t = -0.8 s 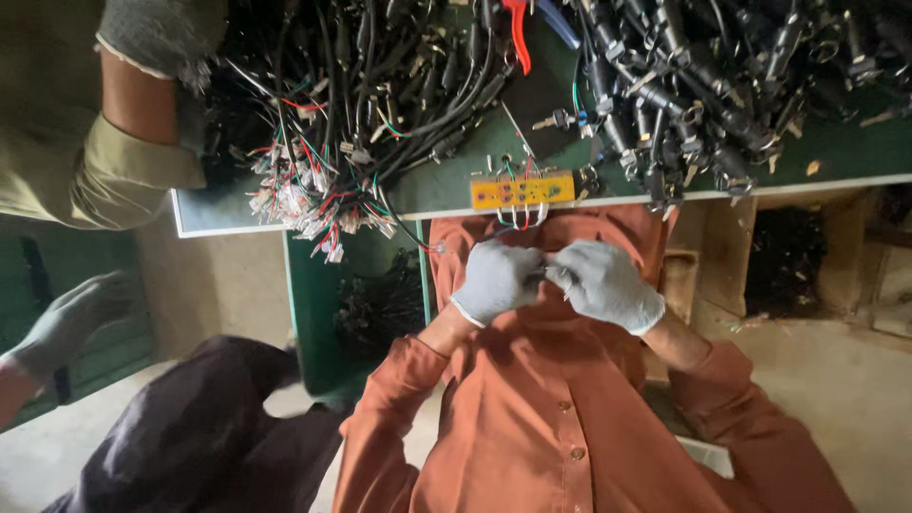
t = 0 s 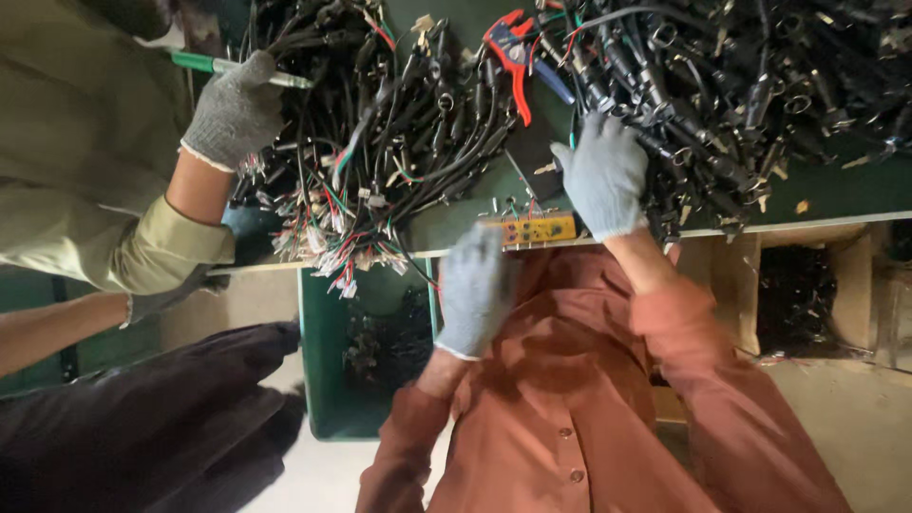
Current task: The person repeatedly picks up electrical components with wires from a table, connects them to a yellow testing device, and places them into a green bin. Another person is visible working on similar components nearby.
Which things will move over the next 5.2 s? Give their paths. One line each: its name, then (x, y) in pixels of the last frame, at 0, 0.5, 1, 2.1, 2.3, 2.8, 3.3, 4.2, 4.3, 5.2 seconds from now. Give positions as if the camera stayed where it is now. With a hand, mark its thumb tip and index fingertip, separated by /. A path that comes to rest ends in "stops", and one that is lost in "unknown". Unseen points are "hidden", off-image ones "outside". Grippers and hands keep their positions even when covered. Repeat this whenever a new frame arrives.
black key ignition switch with wires: hidden (513, 307) (557, 284) (536, 279) (538, 279) (526, 284) stops
left hand: (514, 268)/(496, 228) (514, 266)/(507, 239) (551, 275)/(552, 268) (527, 259)/(519, 270) (528, 259)/(519, 257) (513, 261)/(518, 261) (515, 260)/(512, 270) (508, 251)/(507, 263) (510, 253)/(510, 265) (515, 250)/(515, 261)
right hand: (559, 144)/(594, 118) (527, 323)/(528, 308) (556, 274)/(551, 261) (544, 248)/(537, 257) (544, 257)/(541, 252) (524, 263)/(519, 259) (517, 258)/(515, 255) (521, 276)/(522, 262) stops

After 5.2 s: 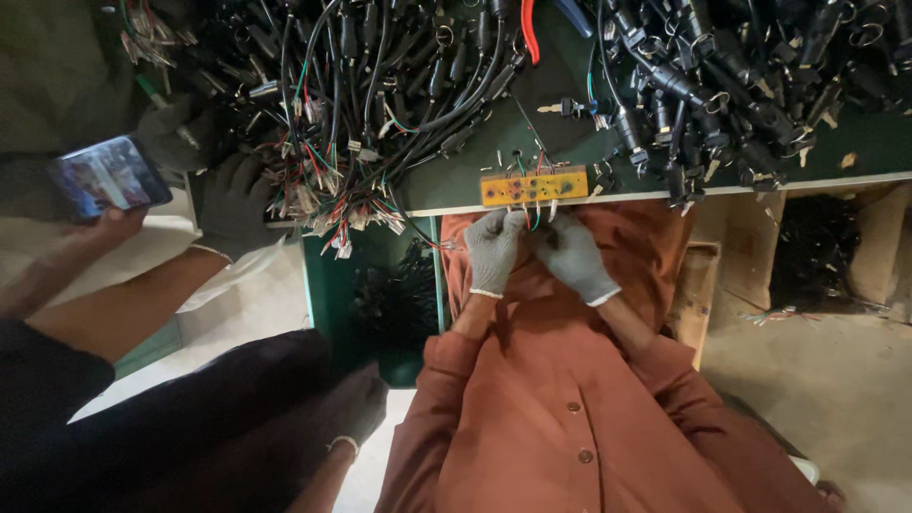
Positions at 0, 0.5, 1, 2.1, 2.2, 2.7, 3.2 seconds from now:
black key ignition switch with wires: (530, 239) (530, 232) (553, 288) (545, 253) (545, 256) (569, 257) (665, 76)
left hand: (521, 204)/(521, 217) (520, 201)/(527, 217) (561, 282)/(563, 257) (565, 263)/(549, 249) (565, 264)/(545, 251) (566, 269)/(571, 241) (429, 118)/(382, 75)
right hand: (521, 234)/(525, 216) (646, 244)/(649, 231) (563, 291)/(565, 294) (581, 265)/(580, 255) (579, 271)/(575, 264) (589, 263)/(586, 256) (590, 155)/(595, 125)

